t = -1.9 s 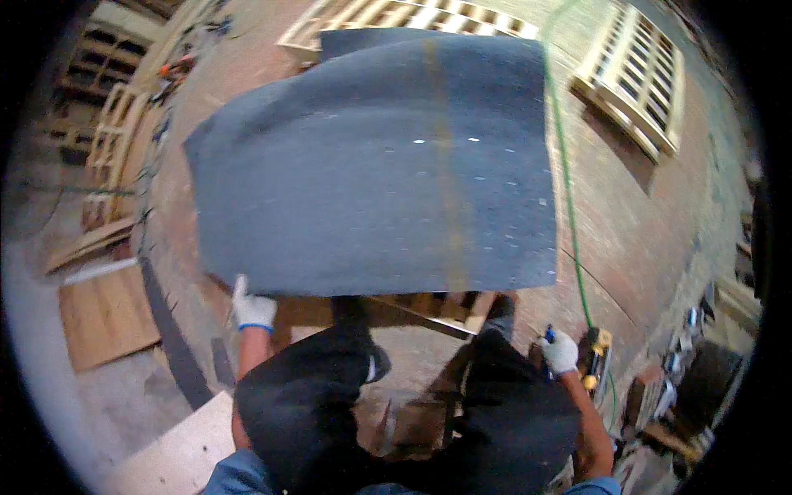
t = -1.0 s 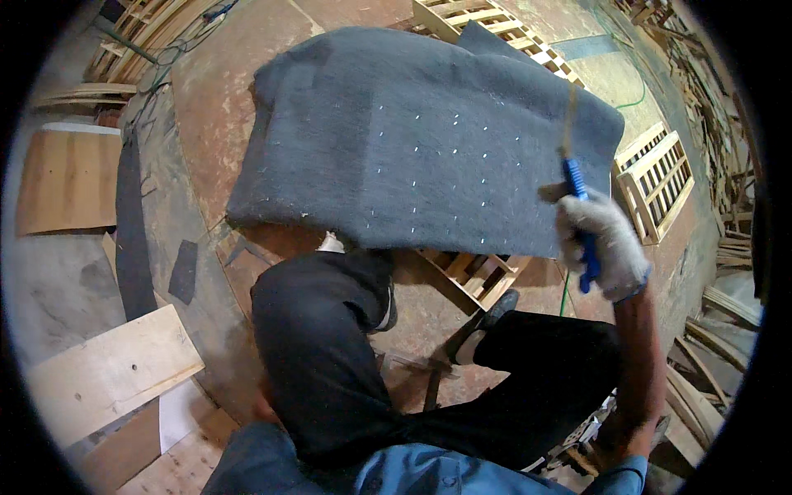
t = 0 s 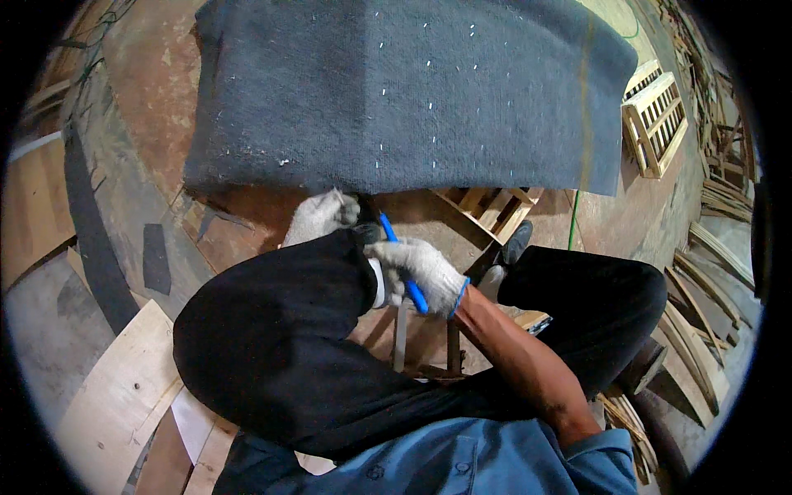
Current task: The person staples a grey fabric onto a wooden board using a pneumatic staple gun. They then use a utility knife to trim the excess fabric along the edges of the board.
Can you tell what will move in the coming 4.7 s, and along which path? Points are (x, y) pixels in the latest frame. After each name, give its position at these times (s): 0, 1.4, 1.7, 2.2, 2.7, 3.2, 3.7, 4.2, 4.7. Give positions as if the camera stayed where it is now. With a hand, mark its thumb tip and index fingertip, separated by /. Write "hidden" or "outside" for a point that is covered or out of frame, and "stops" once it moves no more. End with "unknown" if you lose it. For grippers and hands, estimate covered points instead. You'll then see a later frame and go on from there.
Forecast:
blue utility knife: (401, 260) (499, 299) (477, 276) (422, 254) (396, 251) (381, 246) (382, 239) (383, 245) (381, 234)
grey fabric sheet: (396, 80) (406, 62) (406, 62) (406, 62) (402, 83) (395, 83) stops
left hand: (337, 198)/(349, 197) (492, 358)/(503, 312) (471, 340)/(477, 288) (304, 191)/(305, 142) (344, 171)/(343, 136) (342, 171)/(341, 135) (343, 169)/(342, 136) (343, 170)/(340, 137) (338, 173)/(338, 139)
right hand: (376, 247)/(381, 263) (515, 326)/(493, 289) (486, 284)/(459, 271) (401, 251)/(408, 257) (372, 243)/(377, 263) (359, 241)/(360, 257) (357, 229)/(357, 248) (358, 233)/(366, 252) (360, 224)/(364, 245)

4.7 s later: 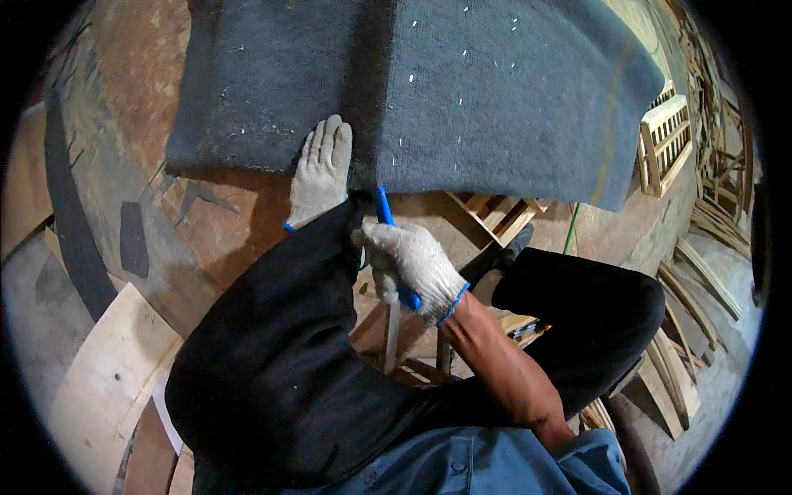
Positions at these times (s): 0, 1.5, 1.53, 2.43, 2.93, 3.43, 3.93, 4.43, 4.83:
blue utility knife: (392, 240) (399, 236) (399, 236) (420, 112) (424, 95) (429, 90) (435, 92) (435, 61) (436, 7)
grey fabric sheet: (402, 68) (400, 74) (400, 75) (407, 57) (403, 51) (406, 51) (406, 54) (411, 53) (404, 43)
left hand: (341, 159)/(346, 123) (315, 213)/(311, 192) (316, 212)/(311, 192) (317, 216)/(313, 199) (323, 220)/(320, 202) (319, 217)/(315, 199) (288, 219)/(276, 201) (276, 224)/(260, 208) (273, 217)/(253, 203)
right hand: (370, 228)/(372, 251) (375, 220)/(365, 239) (375, 219)/(365, 239) (393, 92)/(376, 110) (396, 77)/(379, 94) (401, 70)/(384, 89) (407, 73)/(392, 93) (407, 38)/(397, 57) outside/(402, 3)

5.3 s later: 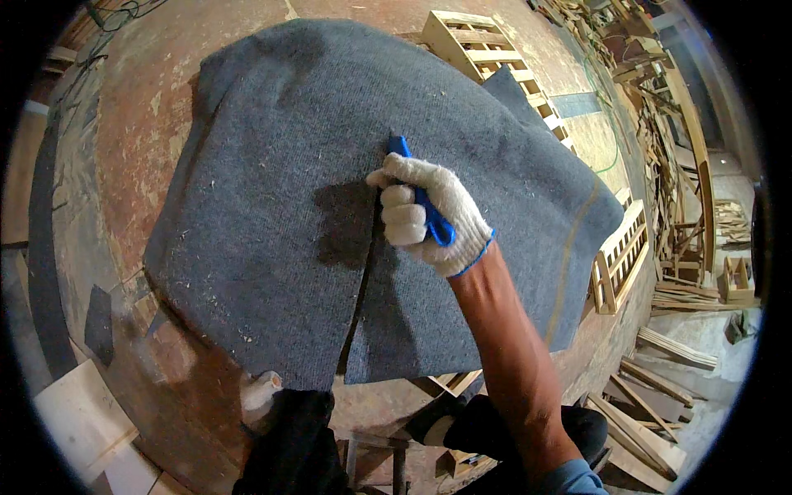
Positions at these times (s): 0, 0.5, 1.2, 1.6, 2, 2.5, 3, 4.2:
blue utility knife: (417, 191) (406, 240) (419, 256) (409, 259) (403, 276) (464, 247) (437, 223) (428, 165)
grey fabric sheet: (377, 198) (373, 196) (378, 197) (382, 192) (391, 182) (343, 176) (335, 212) (343, 206)
left hand: (244, 366)/(225, 350) (246, 367)/(225, 352) (237, 371)/(213, 358) (224, 379)/(198, 373) (200, 374)/(179, 355) (155, 314)/(156, 243) (289, 275)/(280, 233) (323, 250)/(315, 213)
right hand: (392, 160)/(379, 180) (387, 213)/(373, 230) (400, 230)/(384, 250) (387, 234)/(369, 254) (383, 243)/(366, 261) (444, 243)/(443, 241) (456, 216)/(438, 194) (445, 159)/(453, 157)

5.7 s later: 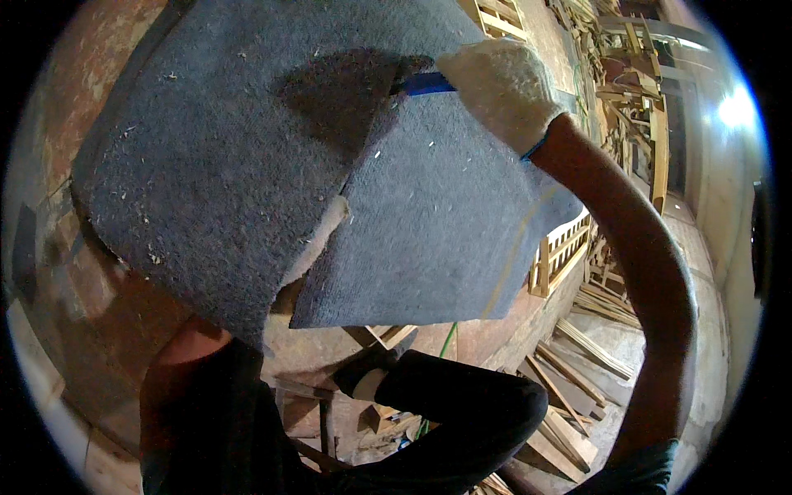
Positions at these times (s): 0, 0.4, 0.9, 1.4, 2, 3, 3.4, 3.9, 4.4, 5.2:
blue utility knife: (441, 83) (439, 82) (451, 93) (443, 115) (418, 103) (411, 90) (412, 90) (417, 90) (433, 106) (437, 105)
left hand: (312, 147)/(311, 110) (317, 140)/(318, 106) (336, 115)/(341, 86) (364, 72)/(374, 71) (366, 64)/(376, 65) (376, 55)/(374, 61) (372, 61)/(366, 65) (376, 60)/(369, 67) (380, 60)/(385, 63) (381, 59)/(387, 63)
right hand: (444, 84)/(443, 81) (460, 84)/(456, 82) (455, 114)/(467, 119) (440, 137)/(453, 132) (421, 123)/(430, 119) (429, 104)/(433, 94) (434, 105)/(435, 95) (432, 97)/(438, 91) (437, 122)/(448, 122) (439, 120)/(452, 118)

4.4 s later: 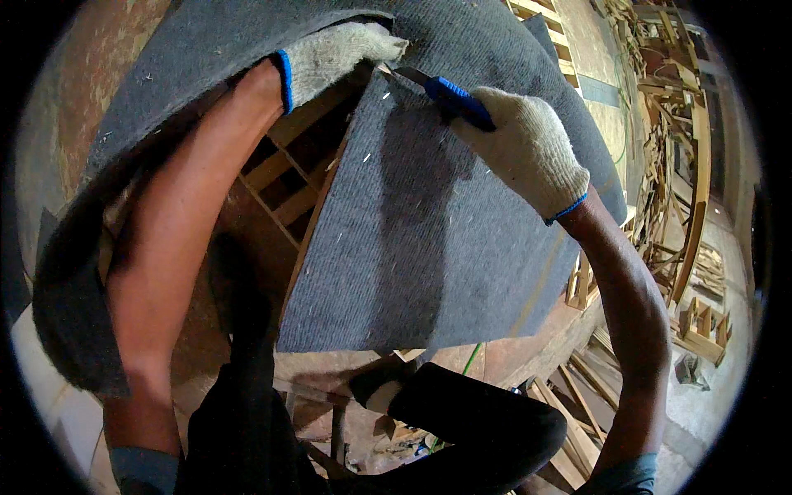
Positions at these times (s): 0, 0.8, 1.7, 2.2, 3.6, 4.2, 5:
blue utility knife: (458, 103) (463, 102) (455, 109) (448, 93) (434, 73) (449, 79) (445, 83)
right hand: (462, 122)/(477, 122) (465, 120)/(483, 116) (452, 124)/(471, 123) (450, 117)/(464, 112) (461, 89)/(469, 84) (463, 101)/(473, 95) (455, 109)/(464, 107)

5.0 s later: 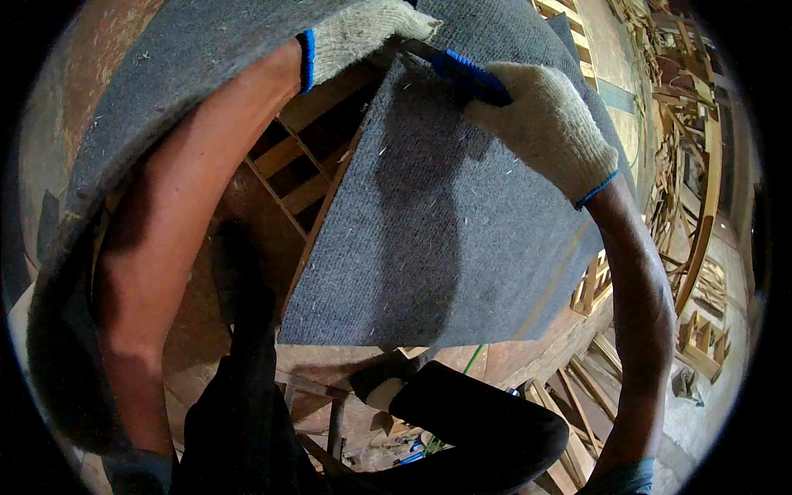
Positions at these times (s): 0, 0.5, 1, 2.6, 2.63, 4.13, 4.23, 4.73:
blue utility knife: (470, 77) (472, 75) (500, 108) (471, 94) (466, 93) (483, 86) (487, 87) (495, 109)
grey fabric sheet: (384, 118) (381, 120) (383, 117) (380, 120) (377, 120) stops
left hand: (416, 41)/(414, 51) (415, 35)/(419, 46) (417, 36)/(425, 42) (412, 40)/(415, 50) (408, 39)/(413, 49) (393, 40)/(405, 38) (402, 42)/(415, 39) (390, 42)/(402, 36)
right hand: (480, 104)/(489, 104) (482, 87)/(493, 82) (513, 121)/(522, 115) (476, 120)/(489, 120) (473, 119)/(486, 119) (513, 109)/(518, 94) (517, 109)/(522, 94) (512, 129)/(521, 123)

